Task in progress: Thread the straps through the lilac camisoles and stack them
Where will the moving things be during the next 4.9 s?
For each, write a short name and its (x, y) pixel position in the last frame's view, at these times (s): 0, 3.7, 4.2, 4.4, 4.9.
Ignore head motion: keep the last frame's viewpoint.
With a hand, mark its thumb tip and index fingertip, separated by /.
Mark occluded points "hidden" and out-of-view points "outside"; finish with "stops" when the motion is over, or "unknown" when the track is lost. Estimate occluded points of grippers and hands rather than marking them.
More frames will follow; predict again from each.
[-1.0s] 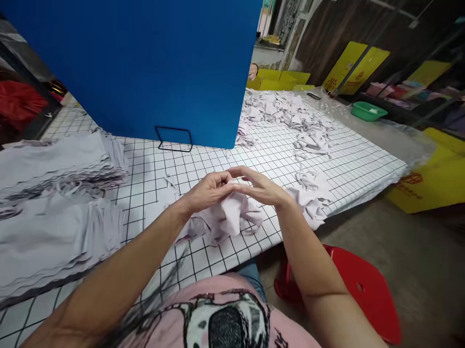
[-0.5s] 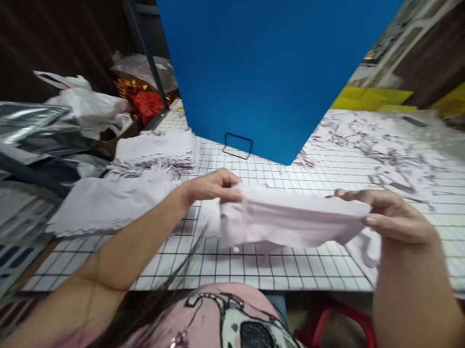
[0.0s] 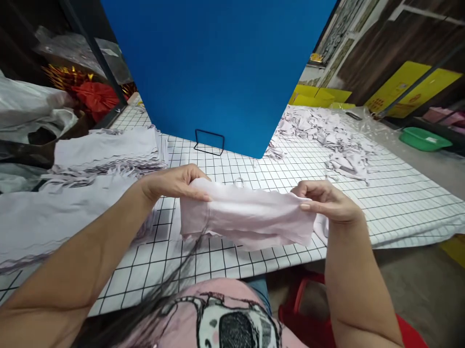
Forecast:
lilac camisole: (251, 215) hidden hidden hidden (238, 209)
right hand: (303, 208)/(306, 208) (338, 224)/(336, 218) unknown

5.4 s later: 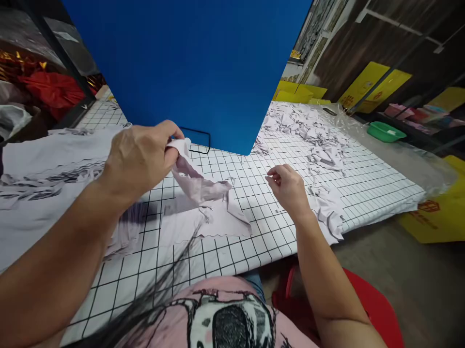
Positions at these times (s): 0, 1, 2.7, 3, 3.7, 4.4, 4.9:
lilac camisole: (198, 184) (192, 183) (209, 98) (208, 203) (207, 209) (207, 218) (208, 219)
left hand: (174, 148)/(180, 140) (186, 132)/(191, 133) (139, 74)/(141, 85) unknown
right hand: (269, 177)/(267, 178) (193, 187)/(207, 164) (267, 99)/(266, 102) (254, 200)/(249, 199) (249, 209)/(250, 207) (251, 215)/(251, 209) (246, 218)/(245, 205)

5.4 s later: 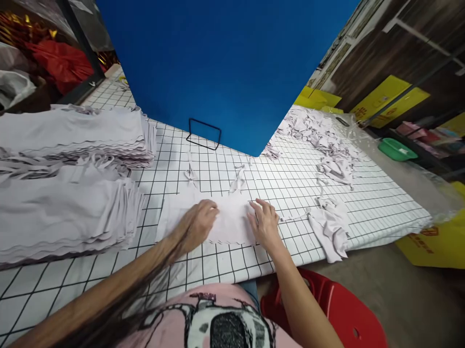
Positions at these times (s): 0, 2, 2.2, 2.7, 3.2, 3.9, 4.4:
lilac camisole: (217, 217) (205, 212) (206, 212) (209, 211) (207, 211) (205, 214) (206, 215)
left hand: (214, 219)/(221, 216) (242, 213)/(249, 196) (241, 212)/(247, 203) (249, 212)/(247, 220) (238, 213)/(236, 222) (230, 209)/(229, 204) (231, 208)/(229, 210)
right hand: (251, 213)/(250, 203) (251, 236)/(249, 241) (254, 219)/(250, 227) (251, 202)/(251, 214) (244, 202)/(241, 195) (240, 201)/(239, 205) (234, 202)/(233, 205)

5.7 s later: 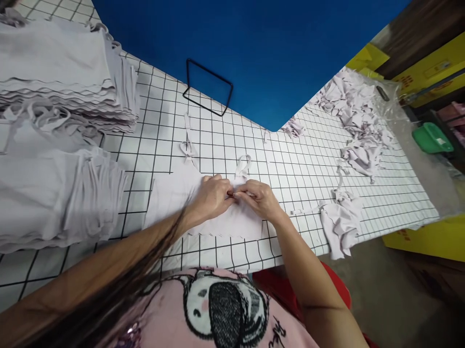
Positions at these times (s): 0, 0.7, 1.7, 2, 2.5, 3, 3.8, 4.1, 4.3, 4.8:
left hand: (237, 197)/(230, 201) (237, 197)/(231, 201) (235, 197)/(232, 201) (236, 197)/(231, 201) (235, 197)/(232, 200) (239, 198)/(236, 199) (238, 199)/(234, 197) (239, 198)/(246, 181) (241, 201)/(248, 184) (196, 164)/(194, 156)
right hand: (239, 194)/(238, 197) (238, 194)/(237, 197) (238, 196)/(237, 199) (238, 195)/(237, 198) (242, 195)/(241, 198) (240, 198)/(242, 195) (247, 153)/(245, 152) (245, 153)/(250, 156) (248, 156)/(252, 156) (242, 153)/(245, 150)

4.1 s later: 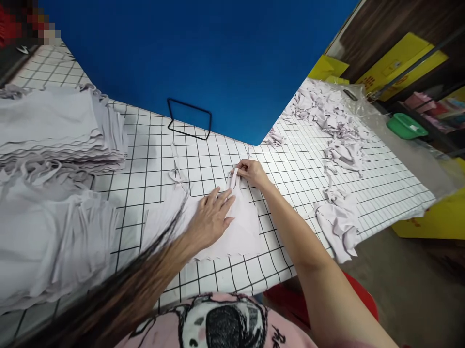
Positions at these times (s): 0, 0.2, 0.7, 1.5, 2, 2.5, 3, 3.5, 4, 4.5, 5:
lilac camisole: (203, 226) (203, 229) (193, 245) (166, 258) (177, 257) (167, 263) (172, 247) (177, 243) stops
left hand: (231, 216)/(235, 198) (234, 218)/(238, 200) (185, 190)/(182, 182) (177, 190)/(170, 181) (179, 188)/(171, 178) (190, 194)/(193, 199) (184, 198)/(187, 205) (187, 217)/(182, 216) (189, 216)/(184, 219) stops
right hand: (231, 170)/(237, 172) (234, 173)/(239, 172) (226, 172)/(230, 169) (199, 222)/(210, 222) (203, 188)/(192, 198) (187, 180)/(174, 182) (182, 192)/(175, 186) (186, 205)/(188, 208) (187, 209)/(188, 211) (187, 212)/(189, 215) (186, 213)/(189, 215)

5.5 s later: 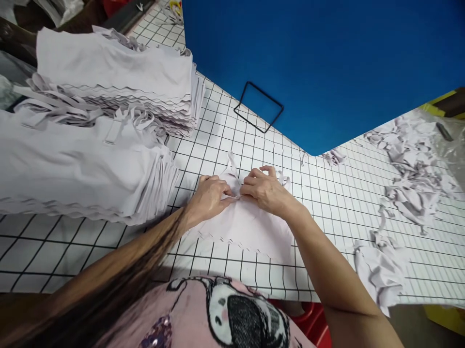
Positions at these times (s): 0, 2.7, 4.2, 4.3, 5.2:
lilac camisole: (381, 274) (269, 220) hidden (287, 252) (315, 269)
left hand: (235, 199)/(230, 200) (283, 222)/(278, 212) unknown
right hand: (245, 190)/(244, 198) (327, 243)/(318, 241) (362, 279)/(355, 244) (380, 304)/(347, 273) (459, 306)/(412, 293)

